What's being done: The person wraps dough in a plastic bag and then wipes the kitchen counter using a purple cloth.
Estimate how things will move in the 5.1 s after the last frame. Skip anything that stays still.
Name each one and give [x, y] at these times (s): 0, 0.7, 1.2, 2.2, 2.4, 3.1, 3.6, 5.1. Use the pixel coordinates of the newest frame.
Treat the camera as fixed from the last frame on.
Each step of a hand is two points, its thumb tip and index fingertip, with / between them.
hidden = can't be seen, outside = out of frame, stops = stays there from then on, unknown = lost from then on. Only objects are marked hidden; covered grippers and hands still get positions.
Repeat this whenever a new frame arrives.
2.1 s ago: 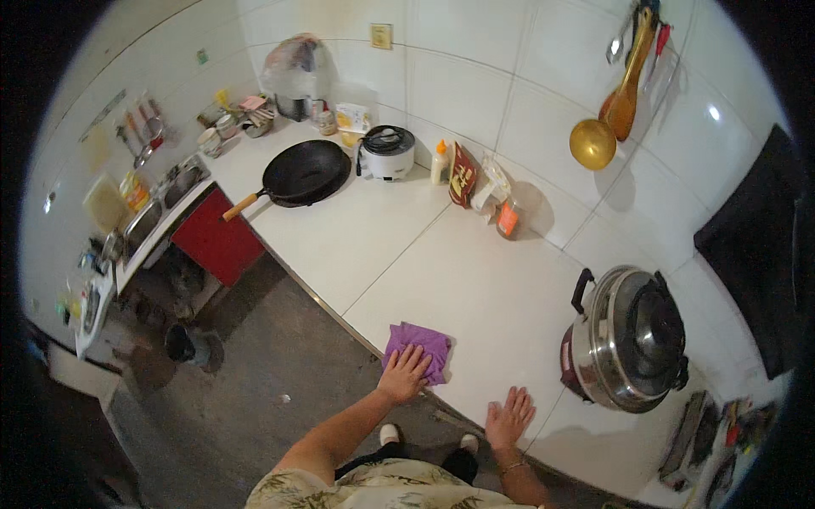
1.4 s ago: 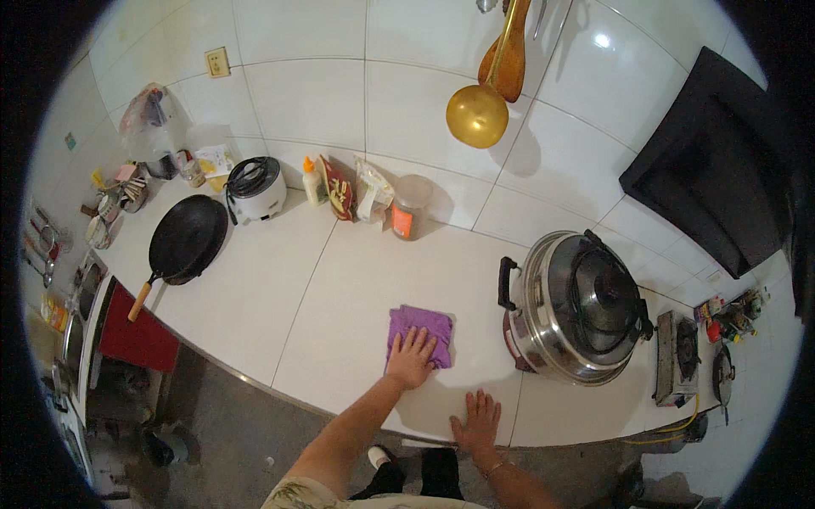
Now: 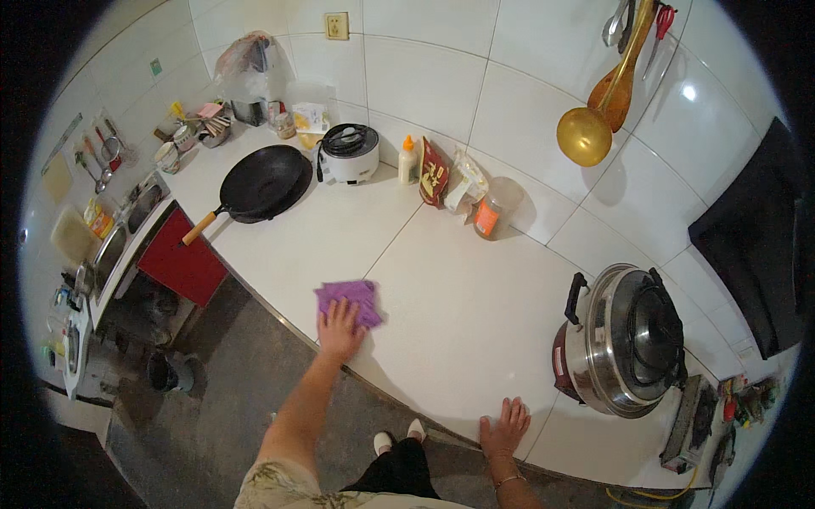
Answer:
purple cloth: [349, 304] [426, 350] [424, 347] [521, 348] [500, 394] [395, 355] [400, 264] [329, 302]
left hand: [363, 329]/[356, 304] [381, 359]/[379, 336] [349, 336]/[337, 311] [350, 338]/[339, 313] [349, 336]/[340, 313] [322, 311]/[318, 288] [324, 319]/[317, 294] [280, 328]/[287, 312]
right hand: [484, 419]/[508, 402] [486, 415]/[509, 397] [412, 359]/[418, 335] [499, 351]/[524, 338] [481, 392]/[511, 384] [369, 370]/[394, 345] [377, 276]/[398, 253] [306, 318]/[323, 297]

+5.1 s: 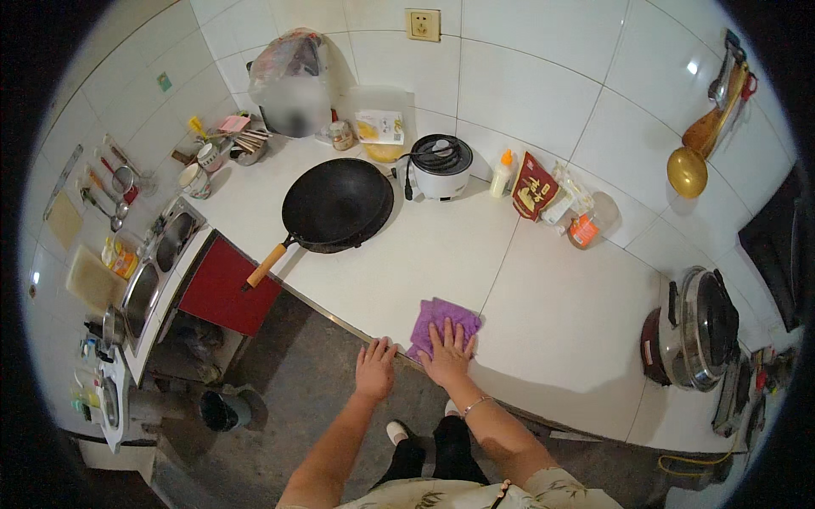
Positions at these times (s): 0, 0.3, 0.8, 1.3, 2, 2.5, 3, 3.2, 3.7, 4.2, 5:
purple cloth: [443, 330] [532, 374] [442, 322] [441, 308] [326, 295] [394, 261] [461, 307] [395, 303] [451, 348] [382, 321] [476, 365]
left hand: [389, 364]/[394, 346] [368, 381]/[368, 360] [373, 379]/[374, 358] [464, 323]/[459, 298] [348, 296]/[332, 280] [417, 277]/[413, 255] [473, 336]/[484, 310] [416, 327]/[416, 301] [467, 377]/[472, 350] [410, 340]/[402, 313] [479, 392]/[496, 373]
right hand: [421, 351]/[435, 325] [505, 383]/[529, 365] [434, 332]/[444, 312] [514, 359]/[532, 339] [510, 367]/[527, 343] [508, 369]/[529, 345] [511, 367]/[530, 347] [511, 366]/[531, 344] [511, 357]/[530, 337] [510, 369]/[535, 353] [516, 366]/[538, 353]

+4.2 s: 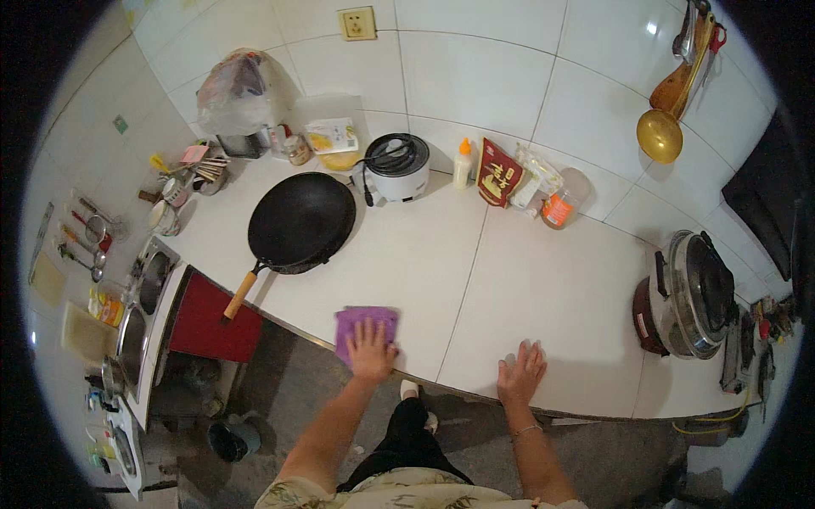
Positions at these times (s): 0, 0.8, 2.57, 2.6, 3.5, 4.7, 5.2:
purple cloth: [365, 332] [467, 365] [583, 258] [584, 254] [552, 312] [517, 335] [505, 336]
left hand: [397, 347]/[385, 322] [474, 391]/[488, 370] [423, 363]/[417, 337] [424, 363]/[418, 337] [422, 351]/[414, 329] [477, 351]/[482, 333] [464, 355]/[468, 334]
right hand: [503, 364]/[526, 344] [508, 361]/[530, 344] [563, 260]/[574, 246] [565, 256]/[576, 242] [522, 328]/[533, 309] [484, 353]/[491, 335] [477, 345]/[485, 326]

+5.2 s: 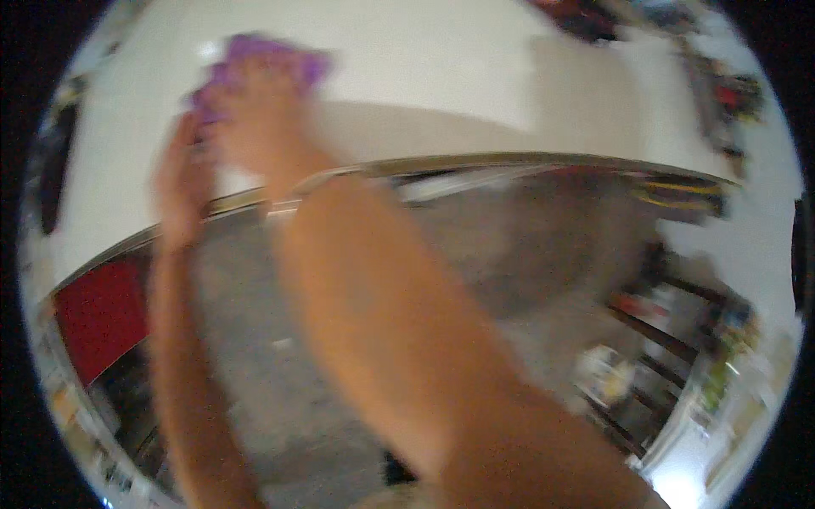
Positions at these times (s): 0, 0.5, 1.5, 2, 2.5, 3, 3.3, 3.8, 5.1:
purple cloth: [255, 80] [271, 69] [524, 49] [530, 46] outside [199, 79] [155, 125] [134, 136] [88, 200]
left hand: [196, 155]/[182, 117] [217, 150]/[206, 111] [241, 172]/[218, 133] [237, 182]/[217, 144] [243, 167]/[222, 130] [160, 238]/[141, 219] [148, 281]/[130, 258] [138, 309]/[121, 295] [100, 208]/[86, 188]
right hand: [199, 123]/[206, 86] [222, 121]/[230, 71] [494, 61]/[511, 30] [508, 64]/[529, 33] [330, 30]/outside [191, 118]/[188, 85] [149, 164]/[146, 128] [127, 167]/[128, 130] [99, 177]/[100, 148]

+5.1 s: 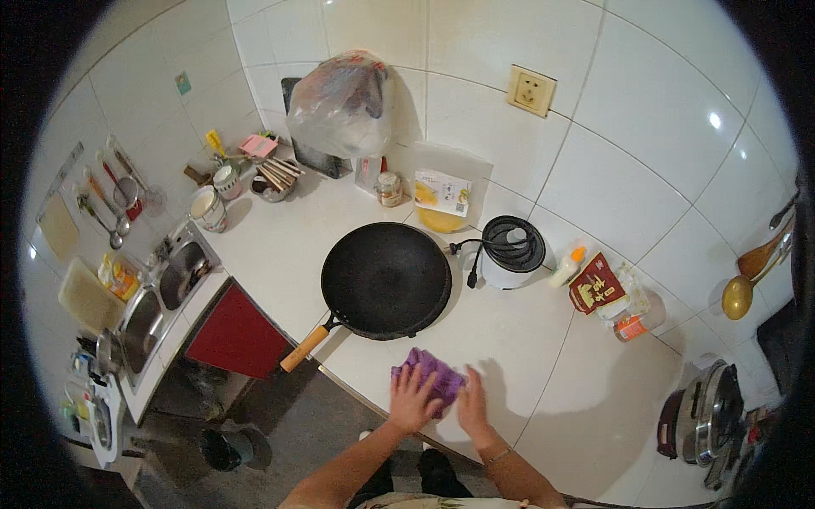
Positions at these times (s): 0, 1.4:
purple cloth: [427, 379] [270, 399]
left hand: [436, 399]/[434, 373] [272, 401]/[270, 393]
right hand: [458, 391]/[466, 370] [470, 420]/[487, 405]

